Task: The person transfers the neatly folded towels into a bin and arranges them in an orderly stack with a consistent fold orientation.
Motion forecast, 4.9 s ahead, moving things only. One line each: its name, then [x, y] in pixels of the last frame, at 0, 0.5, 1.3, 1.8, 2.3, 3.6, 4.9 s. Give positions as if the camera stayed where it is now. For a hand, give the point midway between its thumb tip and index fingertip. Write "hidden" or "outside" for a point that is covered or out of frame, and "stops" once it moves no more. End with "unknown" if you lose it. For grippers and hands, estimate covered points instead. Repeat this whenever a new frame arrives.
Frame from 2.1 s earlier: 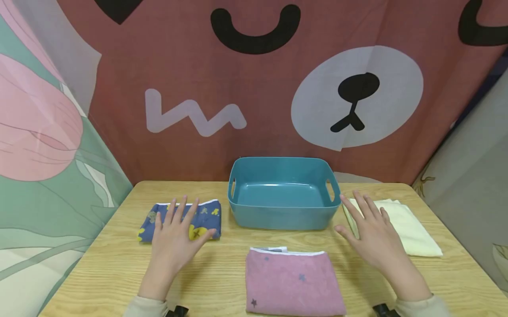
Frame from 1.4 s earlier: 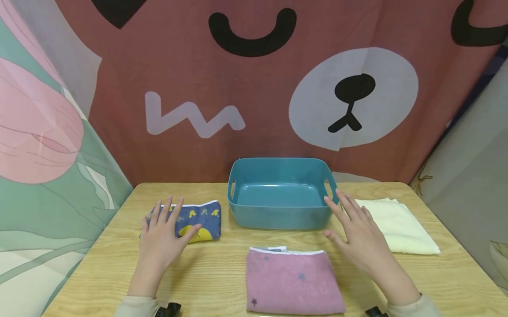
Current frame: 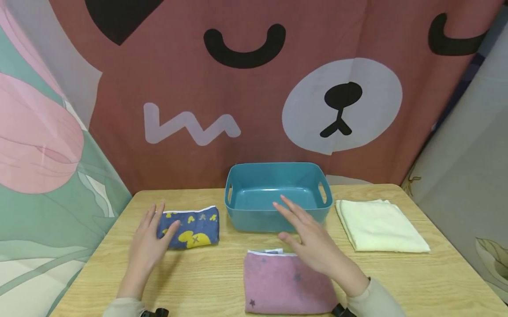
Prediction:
left hand: [172, 212] [163, 214] [150, 215] [148, 213] [148, 214] [149, 227] [148, 235]
right hand: [276, 219] [252, 220] [217, 209] [203, 209] [204, 213] [213, 226] [209, 229]

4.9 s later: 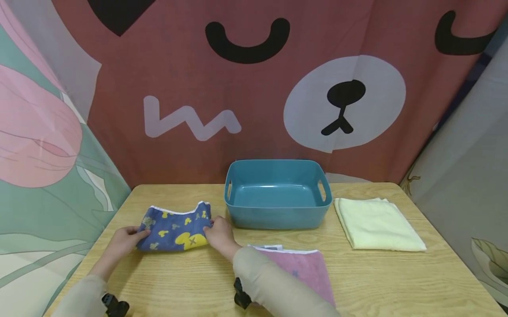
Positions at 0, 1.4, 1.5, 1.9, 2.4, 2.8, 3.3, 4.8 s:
blue towel with yellow pattern: [175, 230] [170, 235] [170, 235] [173, 235] [183, 235] [194, 233] [210, 235] [255, 228]
left hand: [147, 230] [139, 234] [139, 235] [141, 238] [150, 238] [160, 240] [175, 242] [220, 236]
right hand: [208, 224] [202, 230] [202, 230] [208, 229] [223, 232] [236, 228] [252, 229] [297, 225]

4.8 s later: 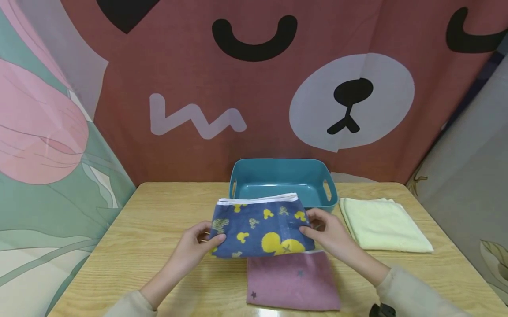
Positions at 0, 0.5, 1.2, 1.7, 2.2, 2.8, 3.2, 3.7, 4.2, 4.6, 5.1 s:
blue towel with yellow pattern: [261, 227] [268, 225] [277, 214] [279, 207] [280, 196] [282, 187] [282, 182] [282, 178] [283, 177] [282, 180] [282, 184]
left hand: [225, 234] [233, 231] [241, 220] [244, 210] [244, 199] [248, 191] [249, 184] [250, 179] [253, 178] [253, 181] [252, 183]
right hand: [303, 225] [309, 224] [318, 215] [321, 208] [321, 196] [322, 187] [322, 180] [319, 176] [320, 176] [318, 180] [316, 185]

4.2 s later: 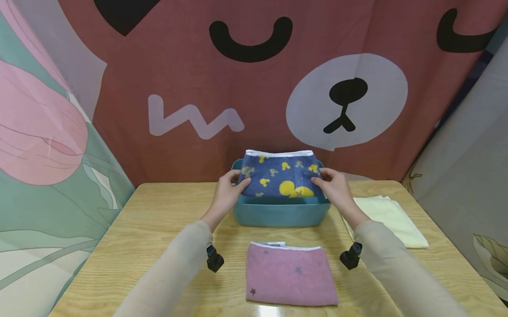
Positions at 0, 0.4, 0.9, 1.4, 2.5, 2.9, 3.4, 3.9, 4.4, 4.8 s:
blue towel with yellow pattern: [280, 175] [279, 179] [279, 183] [279, 187] [278, 199] stops
left hand: [251, 176] [251, 180] [251, 182] [250, 182] [246, 182] [244, 188] [243, 204] [242, 218] [241, 233] [244, 246]
right hand: [317, 174] [315, 178] [313, 183] [313, 184] [321, 182] [321, 187] [324, 199] [326, 214] [329, 228] [333, 240]

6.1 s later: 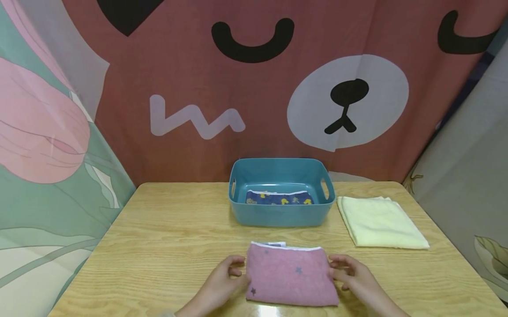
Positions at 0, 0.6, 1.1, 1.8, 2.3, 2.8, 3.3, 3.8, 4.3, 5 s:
pink towel with stars: [290, 275] [290, 275] [290, 278] [291, 277] [291, 274] [291, 269] [290, 265] [287, 261] [286, 254] [285, 241]
left hand: [250, 269] [253, 271] [255, 271] [257, 268] [255, 267] [255, 264] [255, 260] [252, 255] [249, 248] [246, 236]
right hand: [332, 264] [330, 264] [325, 267] [326, 267] [327, 265] [327, 259] [327, 256] [325, 250] [324, 245] [325, 231]

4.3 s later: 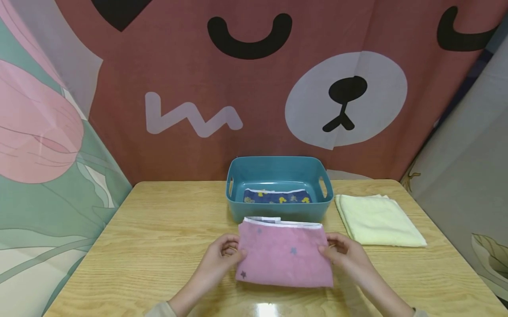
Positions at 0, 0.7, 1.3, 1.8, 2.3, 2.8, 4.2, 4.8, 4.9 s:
pink towel with stars: [283, 254] [283, 241] [280, 230] [279, 223] [278, 214] [279, 204] [278, 190] [277, 186] [277, 185]
left hand: [246, 248] [244, 235] [240, 226] [239, 219] [238, 210] [240, 201] [240, 187] [242, 184] [242, 183]
right hand: [322, 244] [323, 230] [321, 220] [319, 211] [319, 205] [320, 195] [316, 180] [315, 175] [315, 175]

